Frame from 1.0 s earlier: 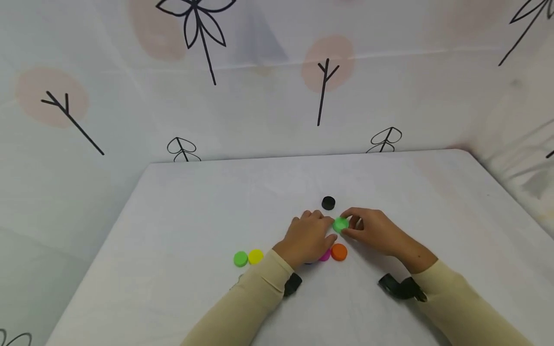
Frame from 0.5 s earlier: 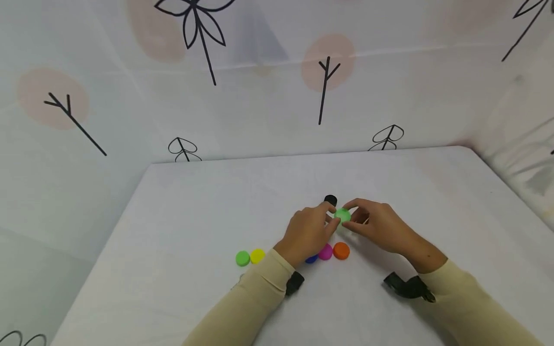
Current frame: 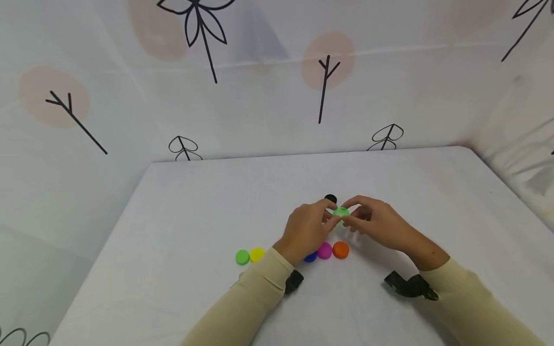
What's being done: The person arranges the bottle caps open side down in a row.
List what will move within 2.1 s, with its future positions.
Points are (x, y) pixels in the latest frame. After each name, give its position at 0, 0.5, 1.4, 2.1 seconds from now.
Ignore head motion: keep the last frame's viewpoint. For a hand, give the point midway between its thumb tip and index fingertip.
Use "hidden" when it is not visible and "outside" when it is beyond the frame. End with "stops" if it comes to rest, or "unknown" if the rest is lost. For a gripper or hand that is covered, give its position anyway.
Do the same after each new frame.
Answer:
light green bottle cap: (341, 213) (344, 220) (355, 223) (358, 238)
left hand: (348, 216) (349, 221) (359, 225) (361, 242)
right hand: (350, 217) (353, 216) (368, 226) (370, 244)

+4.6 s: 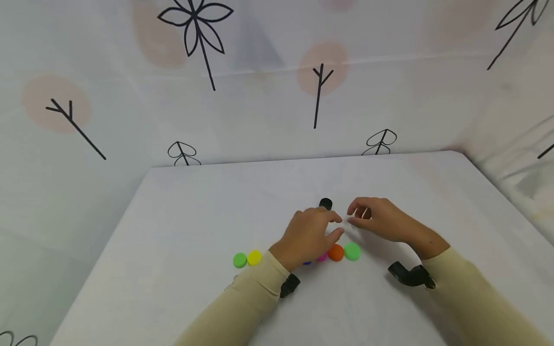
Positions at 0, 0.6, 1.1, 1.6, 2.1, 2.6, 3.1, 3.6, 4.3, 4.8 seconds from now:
black bottle cap: (325, 204) (325, 204) (325, 203) (324, 203) (327, 201) (326, 198) (322, 201) (327, 207) (352, 228) (368, 245)
left hand: (350, 227) (327, 203) (326, 202) (327, 207) (330, 205) (330, 202) (328, 203) (336, 212) (359, 234) (375, 248)
right hand: (357, 221) (341, 207) (336, 206) (335, 208) (337, 208) (336, 204) (332, 199) (340, 208) (361, 235) (378, 251)

